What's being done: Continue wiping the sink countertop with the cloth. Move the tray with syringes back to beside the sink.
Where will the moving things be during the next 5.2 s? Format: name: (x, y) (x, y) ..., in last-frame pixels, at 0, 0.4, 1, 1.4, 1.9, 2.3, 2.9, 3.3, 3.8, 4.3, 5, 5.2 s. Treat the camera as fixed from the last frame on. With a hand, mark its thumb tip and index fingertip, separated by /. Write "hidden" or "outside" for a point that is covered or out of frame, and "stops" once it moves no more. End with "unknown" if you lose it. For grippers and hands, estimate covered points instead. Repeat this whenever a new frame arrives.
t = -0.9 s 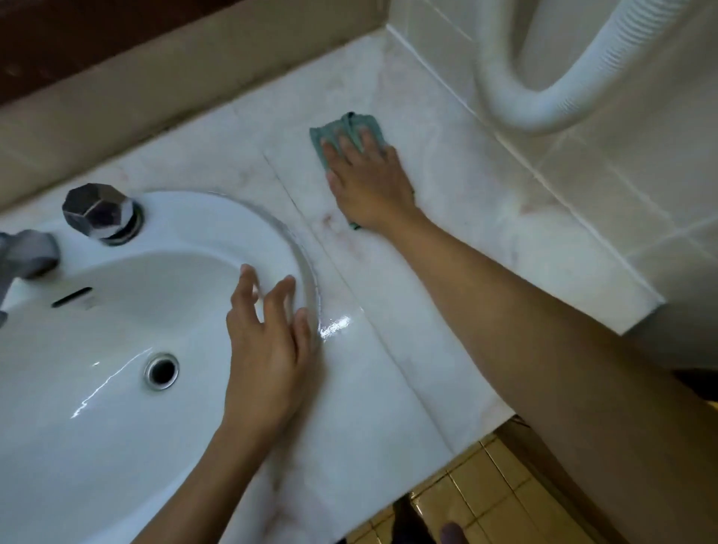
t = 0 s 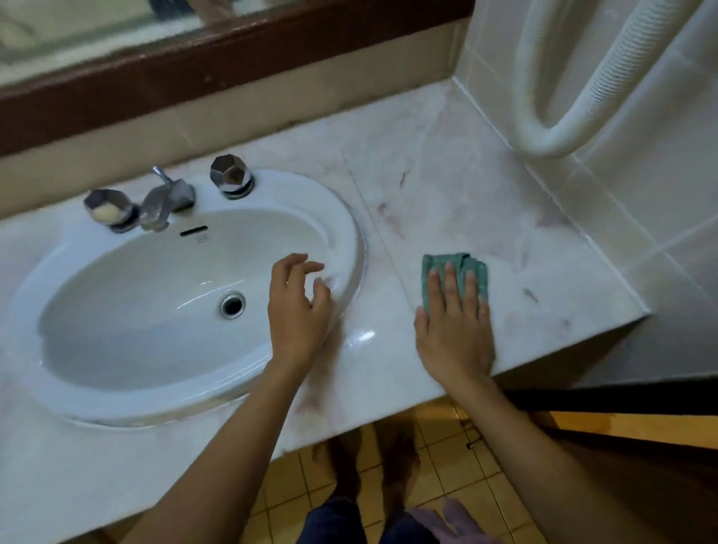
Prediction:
green cloth: (454, 289) (385, 315) (308, 408) (42, 488) outside outside outside stops
white tray with wrapped syringes: hidden hidden hidden outside outside outside outside outside outside outside (194, 404) (274, 356)
left hand: (316, 283)/(321, 270) (206, 403)/(200, 377) (199, 418)/(198, 381) outside outside outside outside outside outside outside outside/(6, 395) (109, 352)/(120, 327)
right hand: (423, 306)/(442, 268) (357, 344)/(365, 301) (293, 393)/(276, 381) outside outside outside outside outside outside outside (265, 441)/(281, 417) (359, 378)/(349, 376)

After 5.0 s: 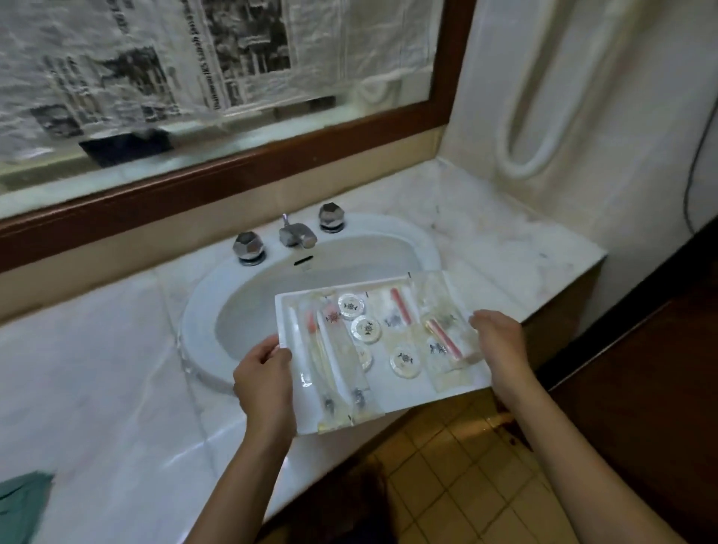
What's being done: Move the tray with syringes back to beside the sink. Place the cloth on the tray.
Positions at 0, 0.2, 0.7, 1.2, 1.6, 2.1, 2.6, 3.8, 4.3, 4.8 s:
green cloth: (19, 511) (19, 511) (19, 511) (19, 511) (19, 511) (19, 511) (19, 511) outside outside outside
white tray with wrapped syringes: (383, 348) (416, 313) (425, 234) (407, 199) (402, 205) (394, 199) (394, 199) hidden hidden hidden
left hand: (284, 358)/(291, 335) (333, 308)/(337, 291) (383, 224)/(379, 221) (391, 181)/(367, 193) (390, 187)/(367, 198) (395, 229)/(382, 214) (279, 468)/(260, 452) outside outside outside
right hand: (473, 319)/(467, 315) (499, 286)/(491, 289) (483, 199)/(480, 199) (447, 161)/(448, 167) (443, 169)/(446, 167) (434, 206)/(428, 199) (341, 344)/(325, 341) outside outside outside

